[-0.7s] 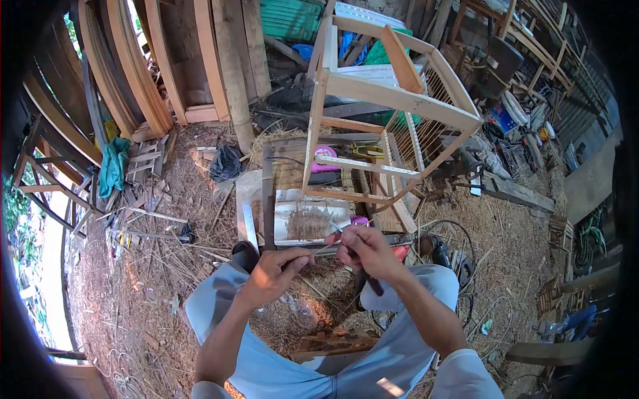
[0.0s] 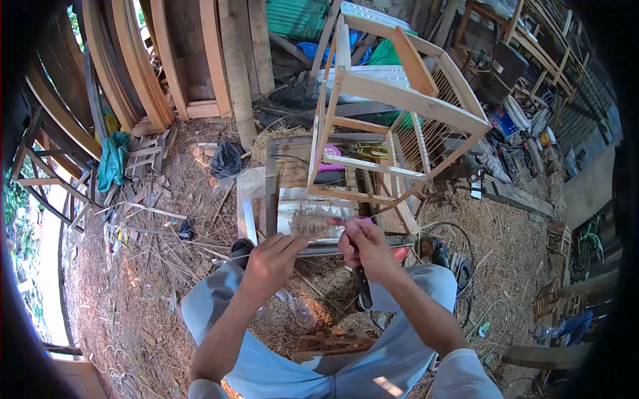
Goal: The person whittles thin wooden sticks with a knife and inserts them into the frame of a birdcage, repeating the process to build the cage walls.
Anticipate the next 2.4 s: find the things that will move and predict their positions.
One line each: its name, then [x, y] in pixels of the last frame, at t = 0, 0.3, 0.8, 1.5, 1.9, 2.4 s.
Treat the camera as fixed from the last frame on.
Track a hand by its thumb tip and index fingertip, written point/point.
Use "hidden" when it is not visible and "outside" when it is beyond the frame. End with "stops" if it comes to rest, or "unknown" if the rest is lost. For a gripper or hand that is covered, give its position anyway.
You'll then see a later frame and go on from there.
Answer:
knife with black handle: [359, 272] [370, 270] [364, 271] [380, 255] [363, 269] [365, 267]
left hand: [297, 249]/[305, 235] [286, 260]/[303, 240] [268, 243]/[280, 234] [290, 250]/[297, 243] stops
right hand: [348, 223]/[330, 226] [357, 220]/[341, 228] [352, 228]/[335, 234] [371, 212]/[354, 221] [348, 231]/[334, 237] [353, 228]/[337, 236]

